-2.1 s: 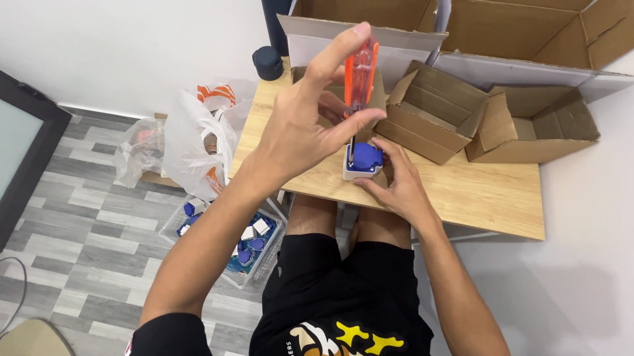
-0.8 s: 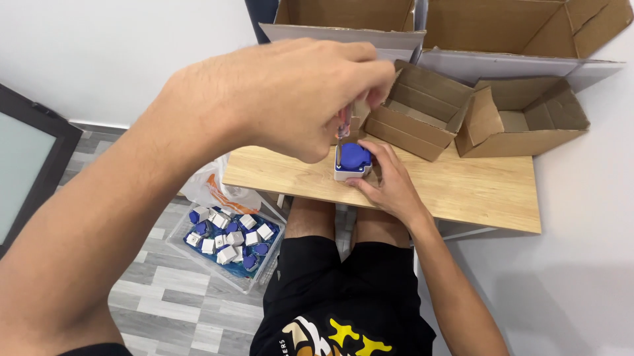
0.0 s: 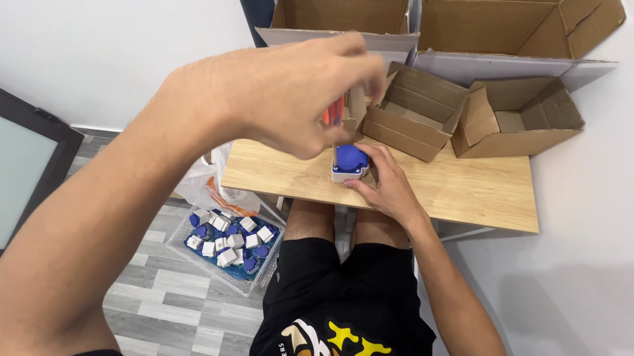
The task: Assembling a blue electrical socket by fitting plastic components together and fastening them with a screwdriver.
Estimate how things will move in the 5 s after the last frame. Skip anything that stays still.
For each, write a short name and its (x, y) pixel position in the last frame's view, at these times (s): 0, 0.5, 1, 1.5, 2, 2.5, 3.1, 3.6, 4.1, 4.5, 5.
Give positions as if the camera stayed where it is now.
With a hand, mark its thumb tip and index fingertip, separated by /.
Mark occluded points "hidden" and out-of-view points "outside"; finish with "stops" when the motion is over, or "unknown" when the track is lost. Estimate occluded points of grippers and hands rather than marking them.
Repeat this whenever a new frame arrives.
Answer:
orange-handled screwdriver: (334, 113) (340, 127) (333, 123) (334, 125) (336, 121) (337, 119) (331, 161) (328, 123) (327, 138) (331, 125) (335, 134)
left hand: (343, 134)/(369, 105) (337, 109)/(341, 112) (371, 96)/(318, 73) (312, 111)/(324, 128) (365, 73)/(337, 70) (321, 122)/(352, 111) (352, 113)/(355, 116) (376, 73)/(329, 45) (309, 110)/(324, 136) (387, 74)/(339, 50) (321, 125)/(331, 148)

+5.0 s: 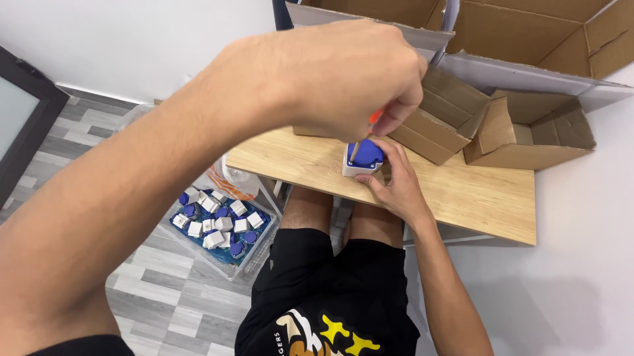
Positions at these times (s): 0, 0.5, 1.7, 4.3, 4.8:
orange-handled screwdriver: (371, 122) (366, 121) (359, 134) hidden (272, 113)
blue and white electrical socket: (364, 157) (363, 157) (362, 159) hidden (370, 223)
left hand: (357, 110)/(366, 135) (415, 83)/(380, 65) (355, 93)/(368, 101) unknown

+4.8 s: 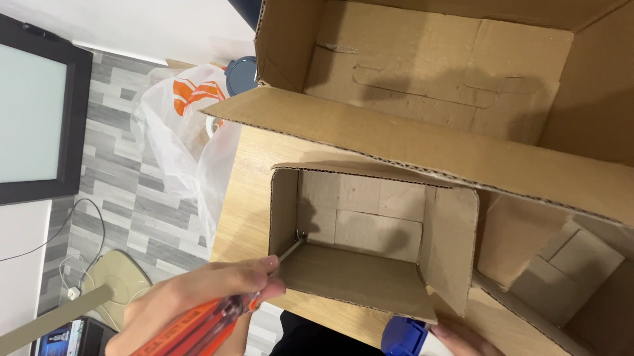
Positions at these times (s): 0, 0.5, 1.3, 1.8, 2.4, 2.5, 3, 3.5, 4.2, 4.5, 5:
orange-handled screwdriver: (223, 314) outside outside outside outside outside outside outside outside outside outside
small silver screw: (303, 236) (346, 251) (345, 271) outside outside outside outside outside outside outside outside
left hand: (259, 268)/(271, 271) outside/(194, 348) outside outside outside outside outside outside outside outside outside
right hand: outside/(453, 330) outside/(433, 348) outside/(450, 353) outside outside outside outside outside outside outside outside

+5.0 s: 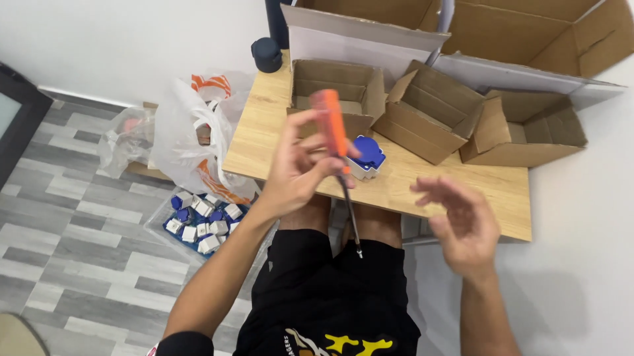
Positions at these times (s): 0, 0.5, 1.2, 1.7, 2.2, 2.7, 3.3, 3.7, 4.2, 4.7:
orange-handled screwdriver: (338, 148) (448, 147) (487, 90) (456, 93) (436, 93) (428, 90) (431, 84) (428, 77) (424, 83) (429, 87)
small silver screw: (360, 254) (381, 232) (393, 149) (383, 152) (387, 153) (388, 154) (390, 154) stops
left hand: (344, 163)/(321, 109) (436, 159)/(441, 134) (394, 177)/(375, 131) (383, 177)/(376, 143) stops
right hand: (433, 216)/(441, 179) (452, 137)/(486, 73) (500, 70)/(560, 12) (460, 80)/(500, 26) (450, 92)/(461, 26) (400, 82)/(443, 27) (423, 62)/(446, 13) (425, 67)/outside (396, 91)/(424, 20) (436, 91)/(423, 19)

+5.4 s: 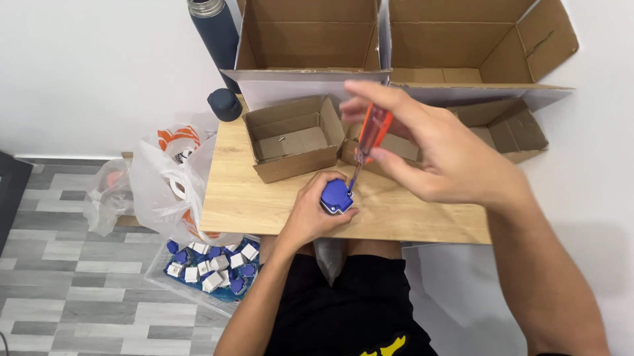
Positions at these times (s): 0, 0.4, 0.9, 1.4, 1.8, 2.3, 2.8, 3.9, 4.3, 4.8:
orange-handled screwdriver: (369, 140) (370, 149) (367, 146) (372, 144) (377, 141) (372, 136) (382, 136) (368, 142) (368, 143) (379, 167)
small silver screw: (350, 193) (344, 186) (344, 205) (351, 202) (356, 192) (347, 169) (343, 165) (346, 157) (346, 155) hidden
right hand: (375, 151)/(348, 88) (367, 154)/(358, 106) (371, 140)/(352, 88) (347, 135)/(363, 100) (388, 142)/(358, 105) (353, 149)/(359, 98) (355, 156)/(383, 105) (367, 159)/(362, 114) (367, 159)/(353, 112) (369, 179)/(373, 156)

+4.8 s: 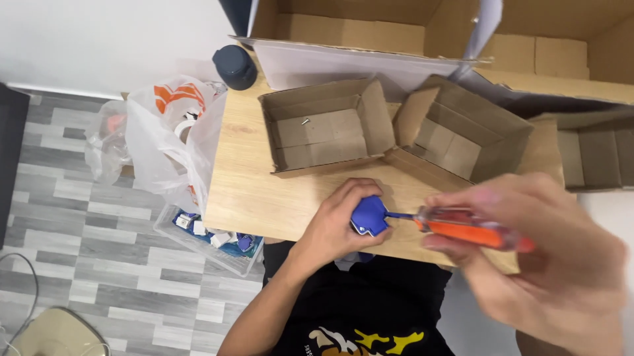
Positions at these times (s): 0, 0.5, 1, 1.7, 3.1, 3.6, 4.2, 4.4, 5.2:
orange-handled screwdriver: (451, 223) (483, 247) (565, 248) (365, 128) (477, 256) (505, 302) (550, 224) (524, 220) (463, 194)
small silver screw: (305, 122) (305, 122) (305, 122) (305, 122) (330, 240) (349, 262) (397, 200) (391, 210) (389, 210)
left hand: (392, 234)/(381, 195) (390, 232)/(383, 198) (389, 236)/(380, 199) (400, 247)/(385, 192) (323, 251)/(316, 242) (343, 271)/(342, 266) (385, 241)/(375, 191) (372, 247)/(383, 203) (378, 256)/(388, 208)
right hand: (430, 234)/(445, 207) (487, 262)/(468, 219) (596, 257)/(563, 231) (373, 130)/(419, 125) (504, 266)/(568, 256) (547, 323)/(570, 305) (610, 250)/(580, 191) (543, 227)/(619, 205) (435, 223)/(503, 152)

